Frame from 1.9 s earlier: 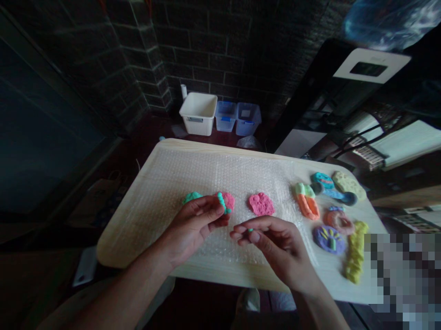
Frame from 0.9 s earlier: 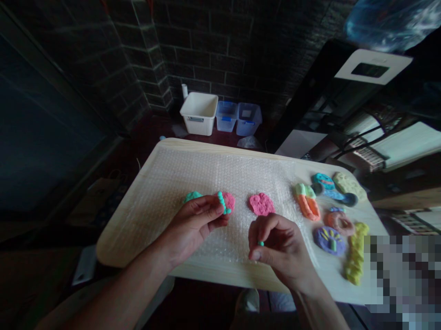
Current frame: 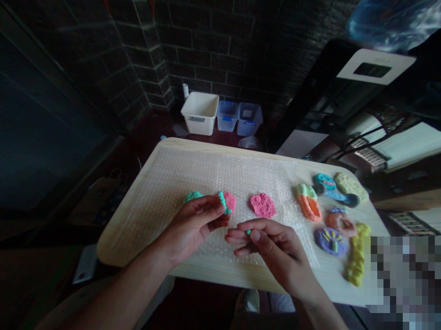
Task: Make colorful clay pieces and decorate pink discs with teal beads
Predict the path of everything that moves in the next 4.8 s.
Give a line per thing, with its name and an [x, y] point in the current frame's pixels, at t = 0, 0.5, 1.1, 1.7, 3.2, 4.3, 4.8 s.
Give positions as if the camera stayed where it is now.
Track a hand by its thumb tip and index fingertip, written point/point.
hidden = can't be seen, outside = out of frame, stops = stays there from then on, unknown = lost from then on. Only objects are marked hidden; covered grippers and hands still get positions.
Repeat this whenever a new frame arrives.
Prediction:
small teal clay bead: [248, 232] [250, 238] [254, 242] hidden [252, 225] [264, 231] [264, 236]
right hand: [249, 233]/[239, 230] [244, 245]/[244, 239] [245, 251]/[253, 245] [244, 256]/[251, 248] [255, 226]/[245, 222] [269, 224]/[258, 236] [267, 231]/[260, 235]

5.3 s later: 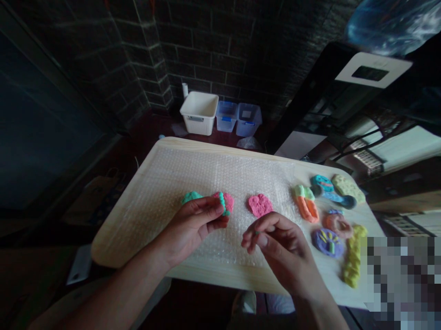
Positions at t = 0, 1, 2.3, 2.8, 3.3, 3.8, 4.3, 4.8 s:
teal clay bead chain: [223, 204] [235, 222] [238, 222] [238, 222] [236, 217] [236, 218] [238, 220] [240, 231]
small teal clay bead: [255, 234] [244, 227] [241, 228] [241, 229] [239, 224] [239, 225] [240, 228] hidden
left hand: [225, 208]/[225, 207] [237, 231]/[232, 222] [241, 234]/[236, 224] [241, 233]/[236, 223] [238, 224]/[234, 218] [238, 226]/[233, 220] [238, 226]/[237, 221] [234, 221]/[234, 217]
right hand: [257, 238]/[257, 234] [243, 230]/[243, 226] [243, 227]/[238, 226] [243, 228]/[238, 229] [244, 233]/[243, 222] [241, 234]/[238, 227] [258, 221]/[252, 212] [249, 228]/[246, 222]

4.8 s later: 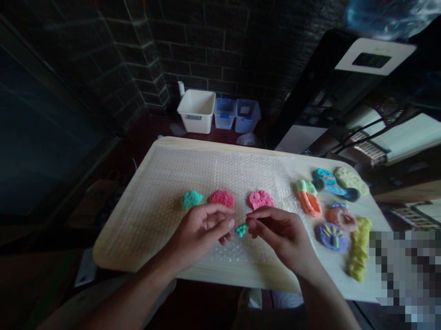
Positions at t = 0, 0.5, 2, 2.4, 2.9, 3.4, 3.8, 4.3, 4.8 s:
teal clay bead chain: [241, 229] [236, 226] [239, 226] [239, 226] [239, 226] [239, 226] [239, 226] [243, 224] [238, 219]
teal clay lump: [192, 199] [193, 200] [216, 251] [215, 239] [197, 221] [197, 209] [209, 217] [201, 217] [201, 217]
left hand: [234, 219]/[235, 215] [196, 206]/[198, 188] [228, 230]/[223, 246] [232, 245]/[230, 254] [211, 222]/[208, 236] [206, 206]/[208, 208] [210, 219]/[218, 209] [241, 231]/[240, 223] [236, 224]/[234, 219]
right hand: [250, 225]/[247, 220] [242, 222]/[243, 225] [235, 248]/[228, 249] [232, 247]/[227, 249] [262, 220]/[260, 222] [267, 217]/[270, 219] [272, 212]/[271, 215] [268, 216]/[266, 217] [272, 209]/[263, 209]

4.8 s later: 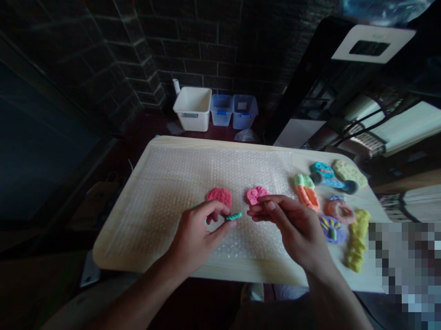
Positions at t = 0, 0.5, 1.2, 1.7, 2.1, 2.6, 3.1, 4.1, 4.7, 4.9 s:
teal clay bead chain: [234, 216] [196, 195] [195, 187] [200, 194] [210, 203] [208, 203] [208, 203] [210, 204] [227, 219] [223, 228]
left hand: [232, 221]/[230, 216] [210, 202]/[203, 195] [202, 192]/[204, 184] [207, 201]/[206, 194] [217, 210]/[218, 204] [214, 211]/[214, 206] [214, 213]/[211, 206] [214, 212]/[213, 207] [228, 221]/[228, 217] [227, 226]/[228, 223]
right hand: [267, 205]/[258, 205] [253, 210]/[246, 211] [265, 202]/[258, 211] [259, 206]/[251, 202] [251, 225]/[259, 221] [255, 218]/[253, 222] [254, 227]/[248, 219] [246, 222]/[242, 225] [267, 203]/[262, 230] [251, 217]/[255, 218]

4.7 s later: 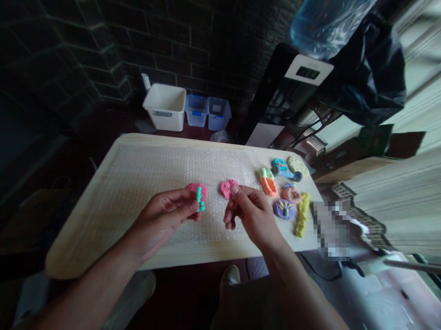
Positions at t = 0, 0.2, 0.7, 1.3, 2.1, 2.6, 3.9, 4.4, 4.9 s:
left hand: [201, 203]/[202, 202] [201, 207]/[202, 207] [193, 200]/[196, 196] [197, 199]/[198, 193] [201, 204]/[202, 197] [202, 202]/[203, 198] [203, 206]/[201, 201] [199, 199]/[198, 198] [198, 199]/[197, 200]
right hand: [232, 186]/[230, 208] [220, 197]/[224, 199] [207, 193]/[210, 199] [211, 195]/[209, 189] [204, 202]/[202, 195] [213, 194]/[212, 196] [204, 201]/[203, 204] [208, 198]/[204, 194] [201, 211]/[196, 201]

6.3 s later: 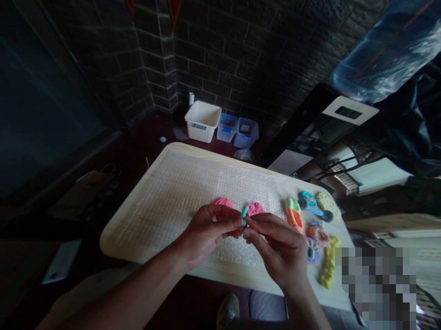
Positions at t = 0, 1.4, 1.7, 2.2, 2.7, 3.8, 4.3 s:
teal clay bead chain: [245, 214] [237, 231] [242, 234] stops
teal clay lump: hidden [209, 217] [218, 230] [229, 245] [207, 246] [220, 217] [209, 219]
left hand: [245, 222]/[242, 220] [214, 220]/[216, 215] [226, 221]/[225, 229] [239, 215]/[238, 227] [220, 231]/[221, 233] [228, 222]/[226, 227] [215, 217]/[217, 224]
right hand: [244, 233]/[243, 222] [242, 229]/[241, 227] [250, 228]/[244, 223] [236, 255]/[228, 242] [216, 246]/[216, 246] [227, 224]/[226, 224] [245, 219]/[241, 212]

